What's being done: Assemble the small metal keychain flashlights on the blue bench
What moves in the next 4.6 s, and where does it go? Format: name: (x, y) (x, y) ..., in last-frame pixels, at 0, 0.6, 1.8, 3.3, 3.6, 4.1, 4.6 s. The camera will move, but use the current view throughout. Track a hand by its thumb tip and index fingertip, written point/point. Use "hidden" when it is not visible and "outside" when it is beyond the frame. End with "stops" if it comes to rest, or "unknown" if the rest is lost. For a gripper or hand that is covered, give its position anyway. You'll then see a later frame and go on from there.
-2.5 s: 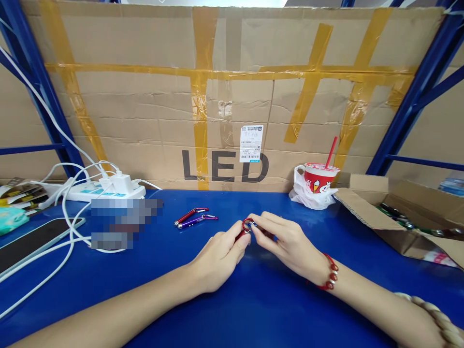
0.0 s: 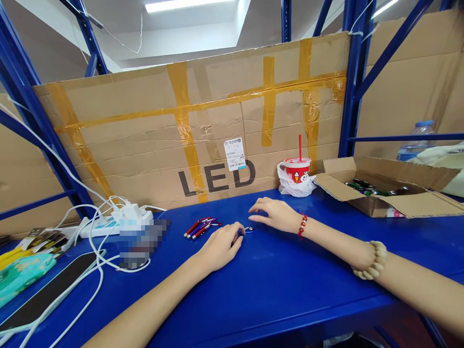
left hand: (241, 237)/(245, 235) (241, 238)/(246, 238) (290, 225)/(280, 220) (263, 216)/(262, 217) (270, 219)/(269, 214) (266, 223)/(268, 219) (257, 219)/(253, 199)
right hand: (250, 219)/(250, 215) (248, 221)/(255, 223) unknown

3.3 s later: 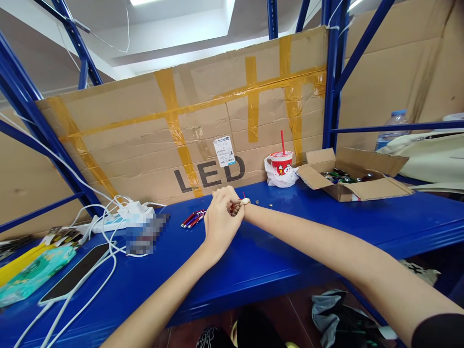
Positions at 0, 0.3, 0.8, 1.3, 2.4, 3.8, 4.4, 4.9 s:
blue metal keychain flashlight: hidden hidden hidden (224, 215) (222, 206) (233, 218) (223, 214) (223, 211)
left hand: (240, 206)/(239, 206) (246, 207)/(246, 204) (244, 211)/(246, 208) (237, 209)/(234, 192) (225, 214)/(227, 208) (231, 227)/(234, 220) (226, 212)/(226, 216) (228, 212)/(226, 215)
right hand: (219, 196)/(213, 193) (249, 206)/(241, 203) (232, 204)/(213, 204) (229, 205)/(230, 202) (238, 217)/(239, 217) (234, 223)/(235, 223) (230, 222)/(232, 224) (230, 208)/(230, 210)

